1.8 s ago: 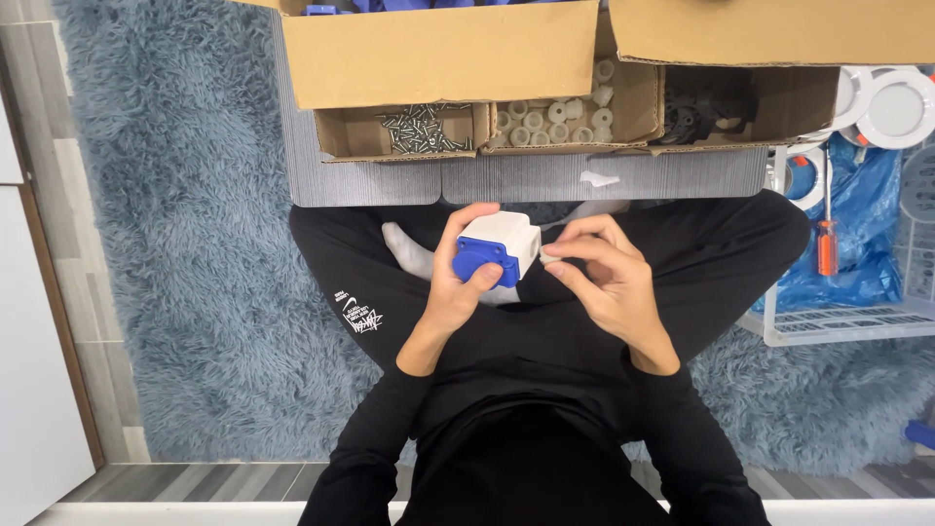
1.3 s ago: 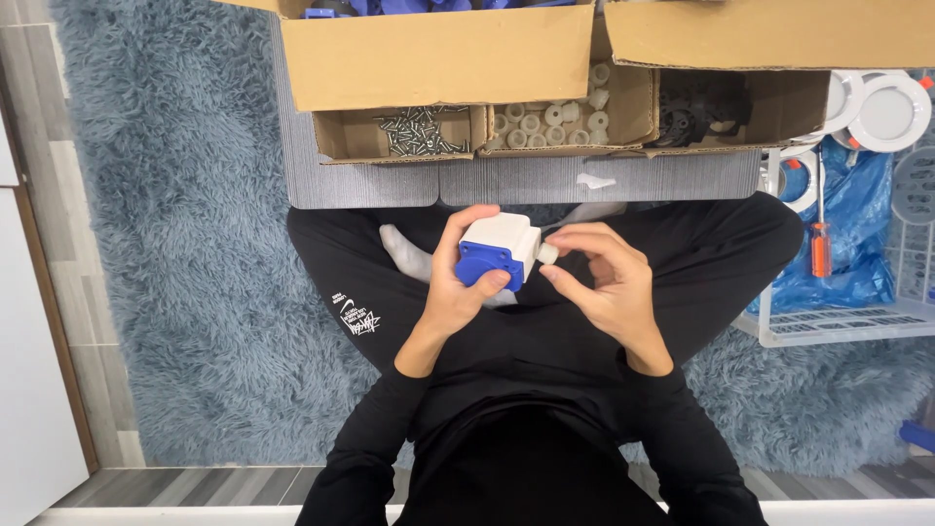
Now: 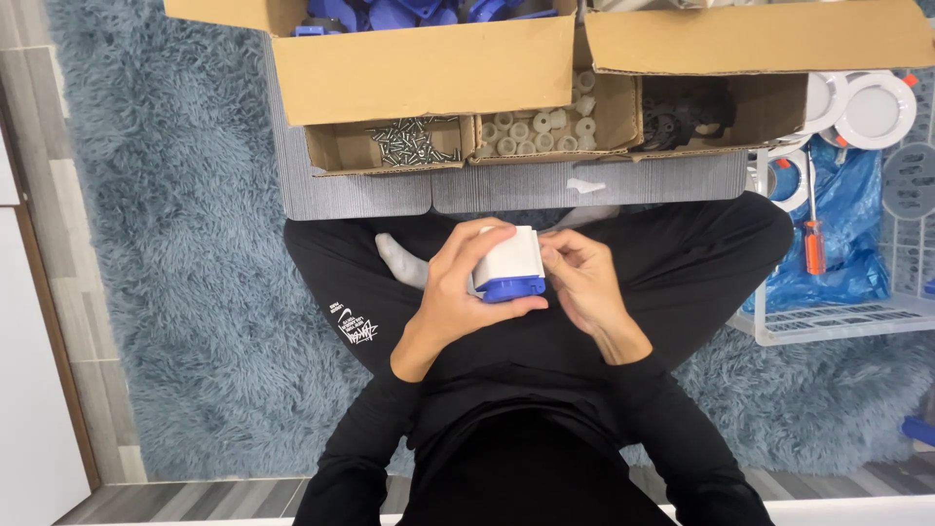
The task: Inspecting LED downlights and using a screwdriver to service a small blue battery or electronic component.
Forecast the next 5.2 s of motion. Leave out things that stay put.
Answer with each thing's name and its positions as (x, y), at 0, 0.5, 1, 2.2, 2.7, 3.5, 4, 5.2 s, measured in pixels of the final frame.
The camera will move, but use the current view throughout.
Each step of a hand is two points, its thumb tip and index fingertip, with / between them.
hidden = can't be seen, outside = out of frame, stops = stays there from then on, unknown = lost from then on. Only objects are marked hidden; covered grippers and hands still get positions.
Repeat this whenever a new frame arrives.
blue and white socket box: (508, 263) (525, 286) (521, 274) (521, 239) (523, 213) (535, 165) (496, 189) (522, 213)
orange-handled screwdriver: (812, 219) (812, 219) (812, 219) (812, 219) (812, 222) outside outside (503, 176)
left hand: (544, 300)/(514, 227) (546, 316)/(551, 265) (546, 310)/(519, 236) (538, 257)/(515, 210) (544, 237)/(508, 176) (545, 191)/(505, 126) (512, 208)/(466, 160) (574, 328)/(573, 317)
right hand: (539, 246)/(534, 249) (551, 228)/(527, 271) (561, 245)/(533, 262) (836, 241)/(876, 238) (814, 234)/(831, 227) outside outside (509, 209)/(533, 189)

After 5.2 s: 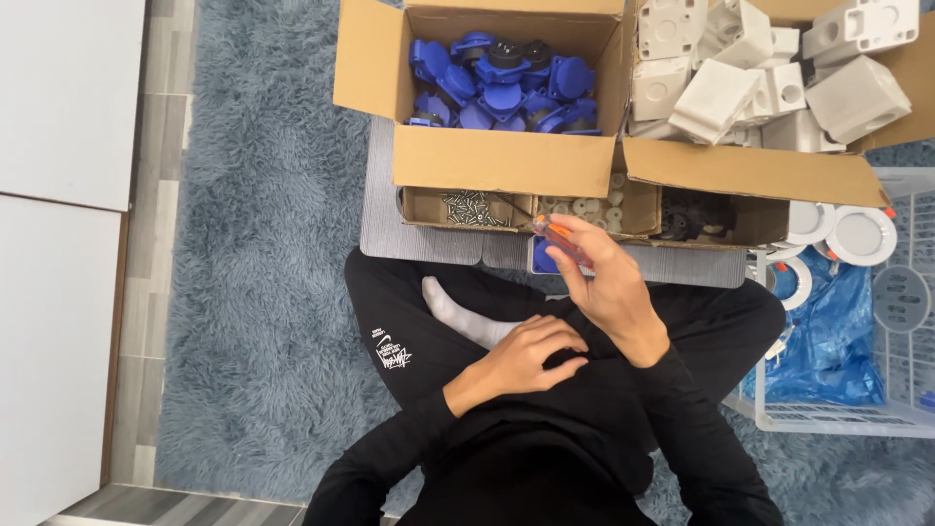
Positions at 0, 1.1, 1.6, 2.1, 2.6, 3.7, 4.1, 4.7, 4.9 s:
orange-handled screwdriver: (542, 225) (713, 243) (740, 246) (737, 248) (750, 233) (658, 240) (650, 232) (634, 222) (637, 221)
small metal screw: hidden (541, 210) (552, 215) (559, 221) (565, 240) hidden hidden hidden hidden
left hand: (585, 359)/(585, 349) (550, 232)/(555, 205) (552, 229)/(558, 207) (552, 233)/(559, 213) (562, 251)/(565, 236) (555, 286)/(554, 246) (567, 287)/(559, 241) stops
right hand: (545, 248)/(566, 234) (818, 257)/(847, 251) (849, 253)/(885, 244) (837, 259)/(895, 237) (836, 222)/outside (668, 235)/(733, 187) (655, 229)/(711, 178) (639, 234)/(672, 166) (619, 216)/(666, 159)

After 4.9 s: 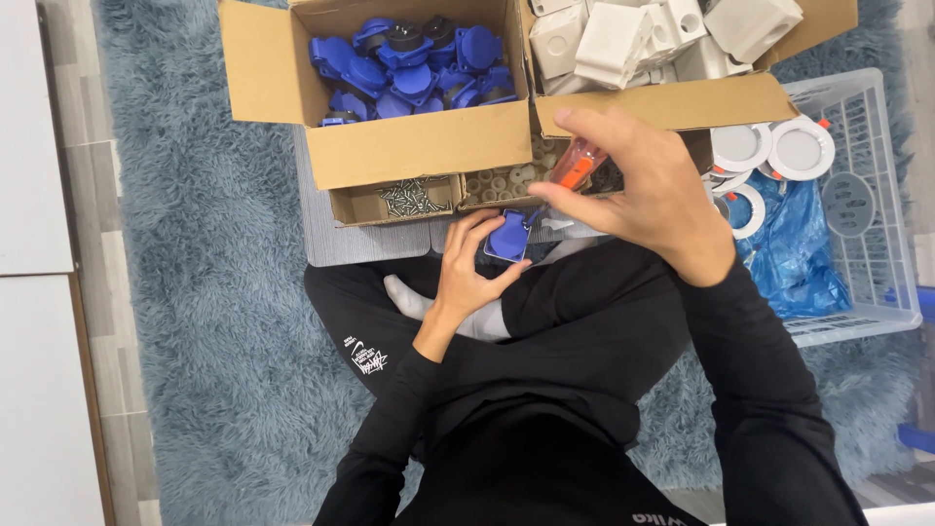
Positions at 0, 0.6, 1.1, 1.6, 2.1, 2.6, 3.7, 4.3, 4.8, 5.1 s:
orange-handled screwdriver: (560, 183) (553, 195) (551, 190) (545, 198) (562, 184) (563, 204) (558, 207) (553, 195) (550, 195) (550, 189)
right hand: (540, 181)/(565, 115) (578, 214)/(539, 135) (519, 184)/(547, 118) (565, 201)/(533, 120) (533, 184)/(570, 122) (584, 207)/(540, 133) (579, 209)/(532, 141) (519, 191)/(527, 133) (568, 201)/(529, 132) (544, 202)/(529, 138)

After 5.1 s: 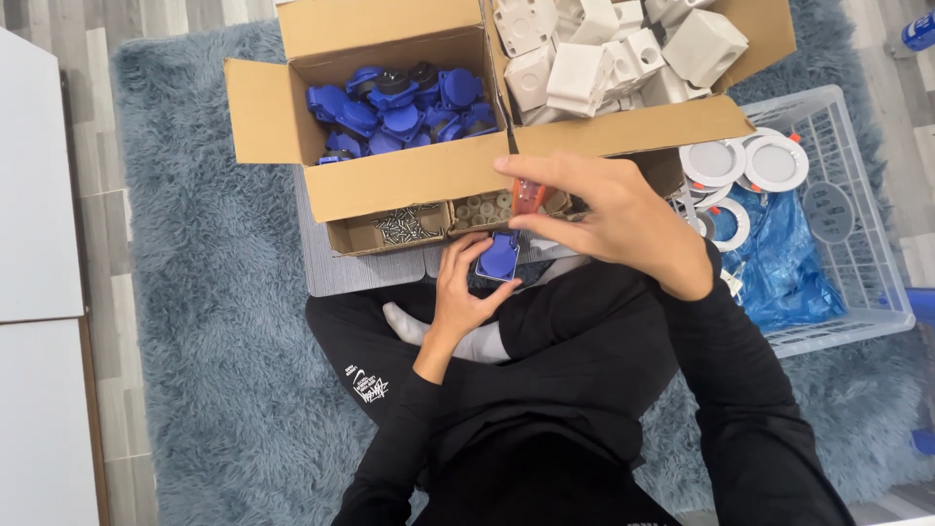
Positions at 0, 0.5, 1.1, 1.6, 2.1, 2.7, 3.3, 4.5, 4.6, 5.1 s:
orange-handled screwdriver: (524, 207) (533, 207) (534, 212) (530, 216) (522, 213) (520, 220) (524, 214) (463, 208) (474, 207) (513, 211)
left hand: (520, 280)/(491, 240) (520, 281)/(491, 240) (517, 282)/(488, 244) (519, 280)/(490, 241) (519, 280)/(490, 241) (518, 278)/(490, 240) (518, 272)/(485, 240) (507, 273)/(472, 242) (512, 272)/(473, 241) (495, 268)/(460, 248)
right hand: (521, 221)/(501, 164) (497, 211)/(510, 150) (515, 219)/(513, 166) (544, 225)/(505, 170) (516, 220)/(496, 160) (515, 237)/(506, 179) (526, 211)/(544, 153) (464, 216)/(491, 193) (478, 215)/(509, 193) (543, 211)/(582, 191)

